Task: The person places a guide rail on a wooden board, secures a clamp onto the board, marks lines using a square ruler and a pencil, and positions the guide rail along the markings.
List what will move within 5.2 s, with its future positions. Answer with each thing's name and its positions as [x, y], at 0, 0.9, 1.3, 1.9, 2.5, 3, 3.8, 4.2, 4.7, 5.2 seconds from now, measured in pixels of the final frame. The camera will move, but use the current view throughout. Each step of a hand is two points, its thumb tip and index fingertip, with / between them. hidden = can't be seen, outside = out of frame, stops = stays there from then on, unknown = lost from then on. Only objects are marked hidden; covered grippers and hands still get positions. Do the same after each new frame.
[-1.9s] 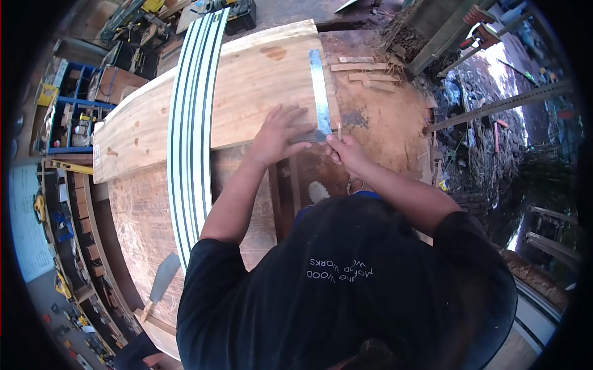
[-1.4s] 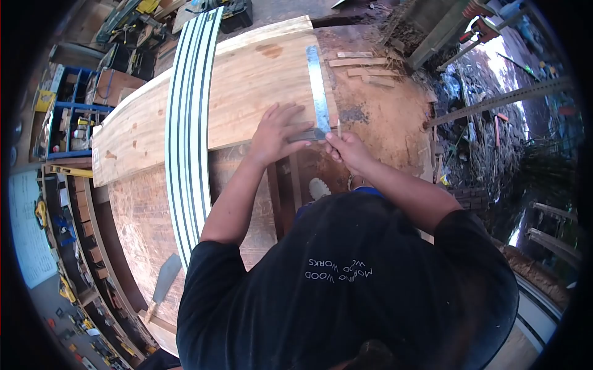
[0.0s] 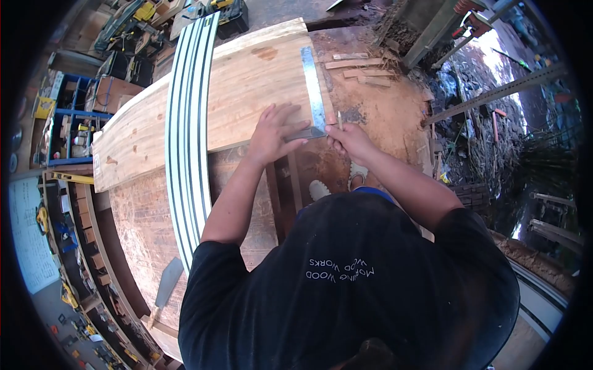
wooden pencil: [340, 121] [365, 110] [354, 84] [336, 43] [331, 43] [329, 40] [327, 48] [325, 41] [324, 44] [320, 51]
right hand: [327, 129]/[330, 137] [361, 114]/[352, 122] [351, 91]/[341, 97] [326, 46]/[325, 50] [325, 45]/[322, 42] [322, 42]/[320, 43] [324, 34]/[317, 33] [320, 42]/[316, 41] [319, 47]/[315, 43] [316, 53]/[313, 47]

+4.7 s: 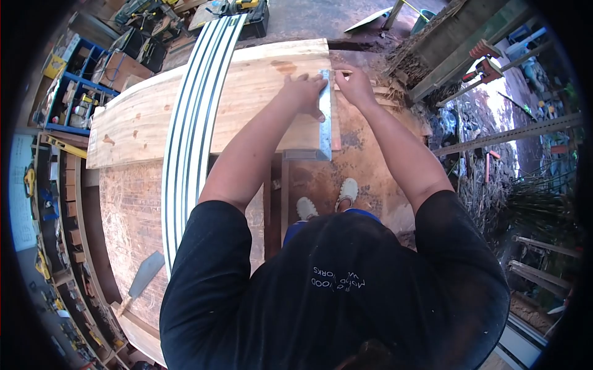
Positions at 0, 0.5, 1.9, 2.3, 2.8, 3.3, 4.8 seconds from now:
metal try square: [325, 125] [325, 125] [311, 128] [242, 251] [219, 326] [220, 319] [220, 319]
wooden pencil: [344, 71] [339, 77] [333, 164] [275, 222] [235, 231] hidden hidden
aluminium guide rail with black stripes: [193, 126] [193, 126] [193, 126] [193, 126] [193, 126] [182, 193] [294, 139]
left hand: [319, 120]/[325, 80] [320, 120]/[325, 80] [318, 162]/[316, 127] [285, 268]/[265, 262] [243, 329]/[236, 331] [164, 253]/[161, 250] [254, 206]/[247, 207]
right hand: [339, 73]/[336, 68] [335, 78]/[333, 72] [316, 166]/[314, 175] [279, 234]/[274, 229] [235, 236]/[241, 232] [230, 223]/[235, 227] [350, 69]/[346, 76]

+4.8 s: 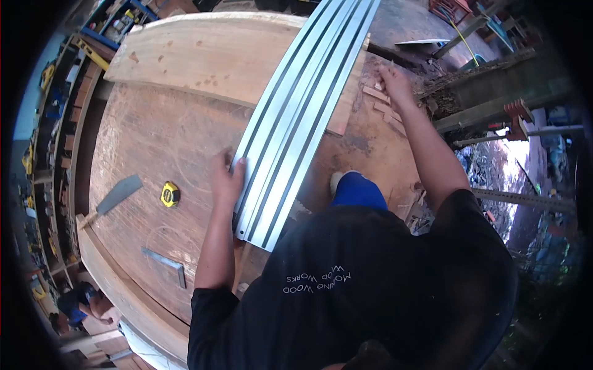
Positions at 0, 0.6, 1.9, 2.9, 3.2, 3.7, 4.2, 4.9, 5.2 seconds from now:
wooden pencil: hidden hidden [367, 38] [369, 36] [370, 34] [372, 30] [373, 26] stops
aluminium guide rail with black stripes: [301, 106] [301, 99] [301, 103] [302, 101] [304, 95] [306, 83] [309, 82] stops
left hand: [238, 155]/[232, 155] [312, 154]/[315, 146] [319, 140]/[316, 138] [320, 140]/[316, 137] [320, 146]/[311, 144] stops
right hand: [381, 67]/[375, 72] [359, 18]/[355, 20] [359, 20]/[355, 24] [362, 21]/[358, 22] [361, 20]/[359, 24] [364, 24]/[363, 29] stops

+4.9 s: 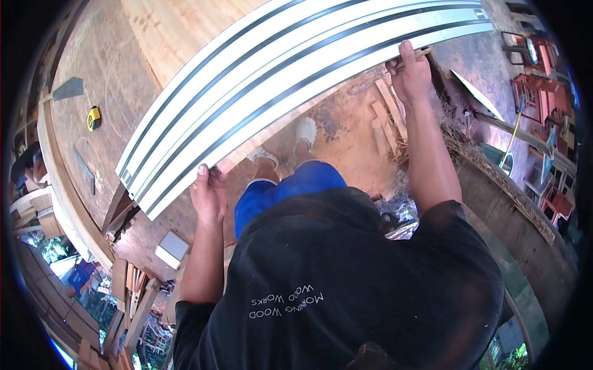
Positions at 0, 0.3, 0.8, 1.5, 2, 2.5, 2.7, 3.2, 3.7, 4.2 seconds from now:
aluminium guide rail with black stripes: [283, 57] [281, 60] [280, 62] [272, 69] [248, 80] [246, 81] [247, 80] [247, 81] [246, 82] [251, 76]

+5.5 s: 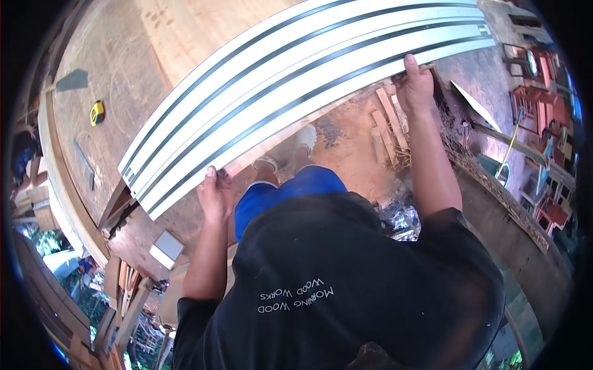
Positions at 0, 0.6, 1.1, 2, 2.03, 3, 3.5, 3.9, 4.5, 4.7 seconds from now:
wooden pencil: hidden hidden hidden hidden hidden [387, 132] [389, 148] [402, 121] [425, 68] [424, 70]
aluminium guide rail with black stripes: [287, 63] [282, 63] [279, 59] [273, 56] [275, 54] [288, 58] [288, 58] [288, 63] [290, 69] [289, 71]
left hand: [210, 168]/[211, 158] [206, 167]/[215, 159] [207, 168]/[217, 161] [207, 167]/[218, 160] [207, 166]/[218, 160] [225, 204]/[235, 193] [219, 203]/[228, 190] [219, 169]/[230, 164] [213, 168]/[216, 162] [213, 169]/[217, 165]
right hand: [409, 54]/[405, 56] [408, 56]/[402, 61] [400, 71]/[396, 71] [393, 73]/[396, 70] [393, 73]/[396, 69] [378, 135]/[375, 135] [376, 150]/[374, 151] [424, 88]/[411, 80] [404, 70]/[402, 70] [402, 71]/[401, 71]

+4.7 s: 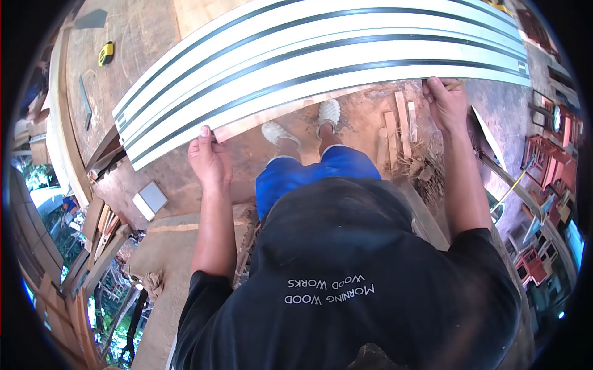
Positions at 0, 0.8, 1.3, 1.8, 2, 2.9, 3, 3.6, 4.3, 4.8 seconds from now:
wooden pencil: [452, 84] [454, 85] [452, 85] [448, 87] [446, 87] [434, 81] [434, 81] [411, 108] [371, 151] hidden
aluminium guide rail with black stripes: [310, 48] [309, 53] [311, 53] [320, 44] [324, 39] [340, 32] [341, 32] [303, 44] [253, 52] [189, 88]
left hand: [203, 130]/[208, 127] [202, 131]/[209, 128] [202, 131]/[210, 133] [202, 128]/[210, 134] [200, 131]/[210, 134] [201, 128]/[217, 121] [202, 128]/[218, 121] [207, 132]/[221, 130] [158, 162]/[159, 159] [89, 133]/[89, 129]
right hand: [429, 78]/[427, 77] [430, 78]/[427, 78] [428, 78]/[427, 79] [420, 80]/[420, 76] [420, 81]/[419, 77] [420, 83]/[419, 75] [419, 84]/[419, 76] [415, 84]/[406, 84] [391, 139]/[376, 123] [81, 153]/[84, 143]

